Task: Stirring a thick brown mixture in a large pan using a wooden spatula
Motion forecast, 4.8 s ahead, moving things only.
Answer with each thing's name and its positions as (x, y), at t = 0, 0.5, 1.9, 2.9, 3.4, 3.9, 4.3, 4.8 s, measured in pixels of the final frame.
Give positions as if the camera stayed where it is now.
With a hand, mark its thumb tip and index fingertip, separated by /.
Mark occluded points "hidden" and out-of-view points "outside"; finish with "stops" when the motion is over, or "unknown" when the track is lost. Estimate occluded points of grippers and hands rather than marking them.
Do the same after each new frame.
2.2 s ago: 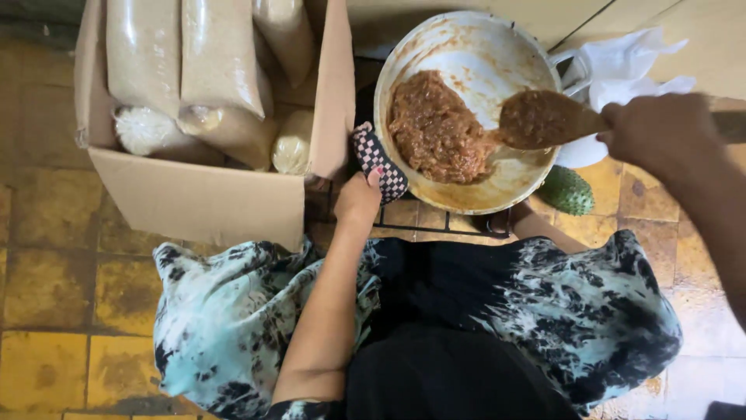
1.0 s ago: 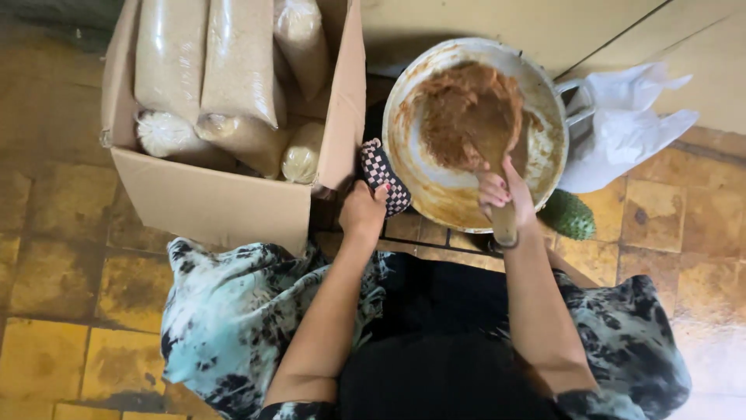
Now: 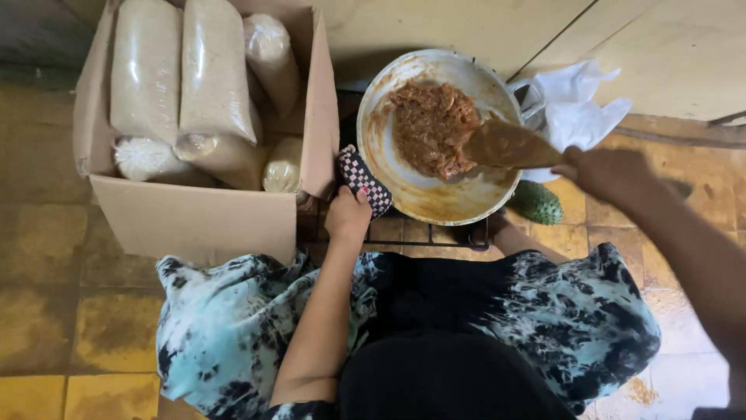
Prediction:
wooden spatula: (559, 159) (521, 165) (482, 179) (491, 86) (494, 108) (491, 137) (487, 132) (543, 147)
left hand: (361, 192)/(351, 199) (364, 194)/(356, 200) (360, 190)/(351, 197) (364, 195)/(353, 203) (362, 193)/(353, 202) (368, 183)/(362, 188) (365, 192)/(356, 199) (360, 194)/(346, 204)
right hand: (552, 171)/(573, 168) (518, 172)/(526, 162) (483, 168)/(474, 195) (509, 122)/(485, 80) (480, 99)/(500, 133) (452, 106)/(444, 94) (486, 133)/(487, 138) (549, 152)/(534, 146)

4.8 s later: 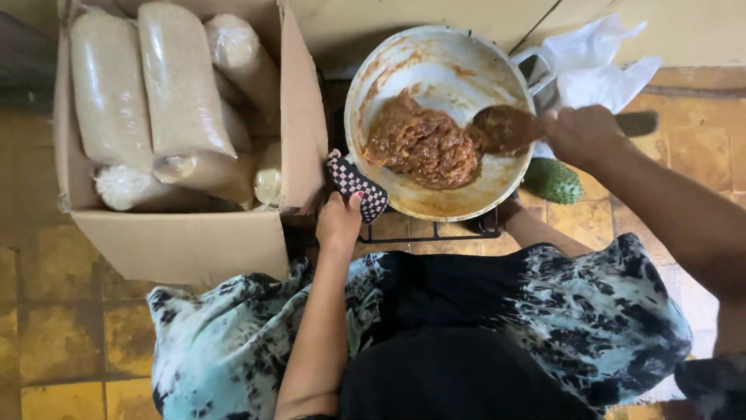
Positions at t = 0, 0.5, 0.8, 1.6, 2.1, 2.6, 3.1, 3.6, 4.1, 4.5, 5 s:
wooden spatula: (554, 127) (448, 182) (428, 137) (488, 156) (587, 140) (520, 161) (419, 140) (502, 152) (493, 181) (570, 170) (417, 167)
right hand: (560, 133)/(543, 126) (441, 191)/(452, 190) (432, 120)/(418, 140) (499, 150)/(469, 177) (571, 150)/(595, 149) (506, 169)/(521, 166) (420, 122)/(413, 147) (512, 131)/(476, 158) (492, 189)/(499, 203) (551, 176)/(565, 168) (417, 171)/(414, 178)

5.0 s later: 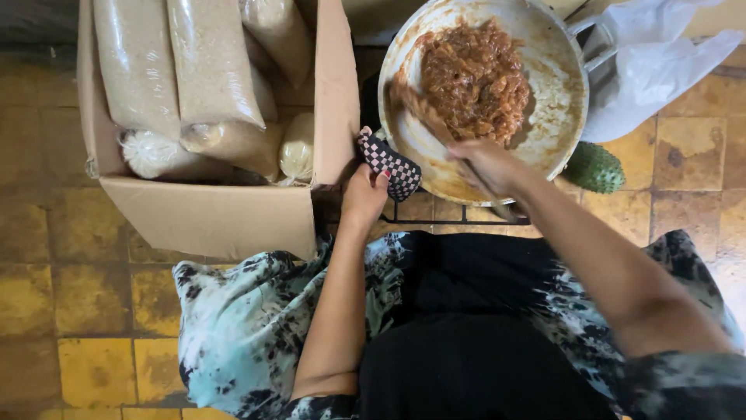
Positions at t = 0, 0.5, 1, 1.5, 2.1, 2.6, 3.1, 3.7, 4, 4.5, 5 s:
wooden spatula: (455, 147) (480, 166) (481, 122) (503, 126) (631, 156) (556, 52) (624, 91) (539, 84) (578, 110) (601, 138) (484, 171)
left hand: (385, 172)/(380, 173) (383, 172)/(380, 173) (378, 174)/(374, 181) (380, 177)/(373, 181) (382, 176)/(375, 191) (384, 180)/(375, 189) (383, 177)/(374, 189) (381, 175)/(376, 181) stops
right hand: (454, 151)/(449, 159) (479, 169)/(481, 180) (464, 111)/(475, 115) (518, 115)/(484, 139) (611, 163)/(636, 157) (564, 62)/(553, 58) (626, 98)/(615, 80) (533, 101)/(538, 89) (567, 124)/(579, 142) (582, 153)/(599, 132) (473, 173)/(481, 171)

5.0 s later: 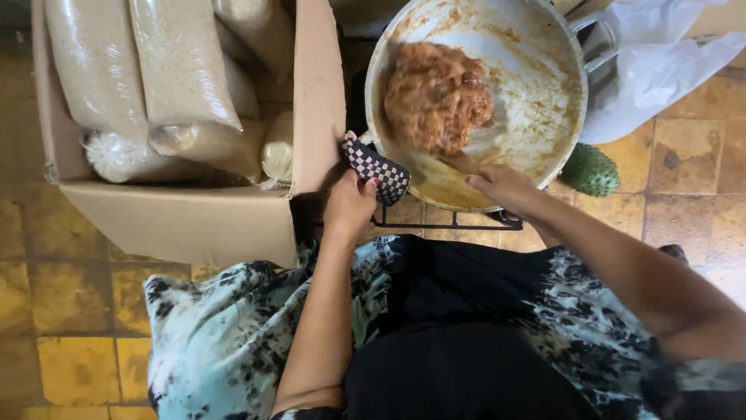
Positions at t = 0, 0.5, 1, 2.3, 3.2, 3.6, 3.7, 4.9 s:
wooden spatula: (476, 177) (504, 141) (542, 141) (469, 163) (599, 136) (525, 182) (537, 184) (464, 104)
right hand: (465, 180)/(473, 176) (514, 121)/(487, 142) (559, 134)/(511, 157) (456, 169)/(466, 168) (626, 128)/(563, 156) (523, 164)/(508, 196) (540, 190)/(538, 209) (466, 79)/(454, 104)

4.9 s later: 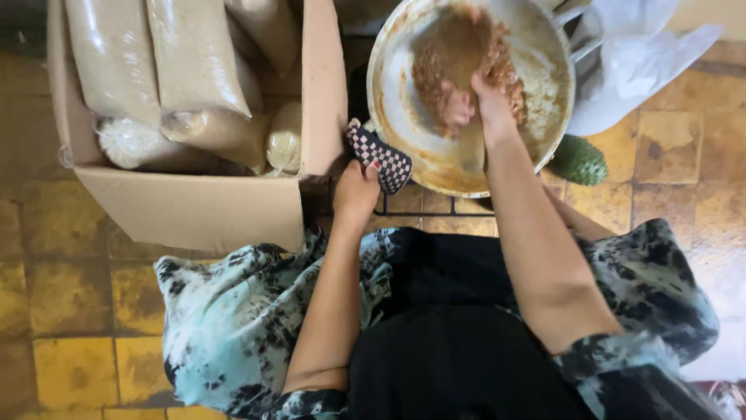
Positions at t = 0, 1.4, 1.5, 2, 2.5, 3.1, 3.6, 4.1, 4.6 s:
wooden spatula: (464, 93) (552, 120) (533, 115) (523, 125) (624, 149) (533, 36) (632, 80) (620, 123) (585, 102)
right hand: (466, 69)/(454, 94) (565, 130)/(564, 112) (536, 126)/(530, 135) (523, 138)/(524, 135) (622, 160)/(624, 157) (530, 57)/(526, 49) (628, 94)/(639, 80) (605, 136)/(625, 132) (589, 109)/(583, 124)

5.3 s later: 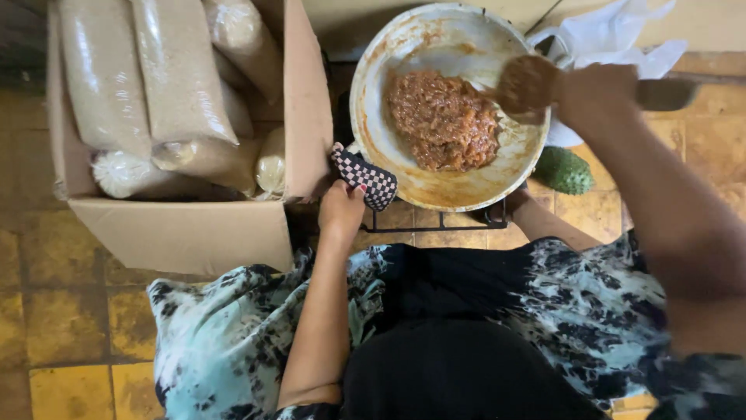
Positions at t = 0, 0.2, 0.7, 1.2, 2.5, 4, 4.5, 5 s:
wooden spatula: (583, 90) (565, 123) (560, 144) (583, 122) (513, 156) (512, 157) (419, 126) (496, 155)
left hand: (361, 187)/(354, 193) (361, 188)/(355, 194) (361, 188)/(356, 190) (361, 186)/(355, 190) (362, 197)/(348, 191) (383, 222)/(352, 180) (367, 212)/(348, 178) (370, 218)/(352, 181)
right hand: (574, 102)/(581, 115) (560, 124)/(559, 141) (544, 152)/(558, 151) (579, 131)/(581, 124) (518, 135)/(490, 156) (509, 165)/(527, 156) (423, 102)/(404, 122) (497, 128)/(474, 134)

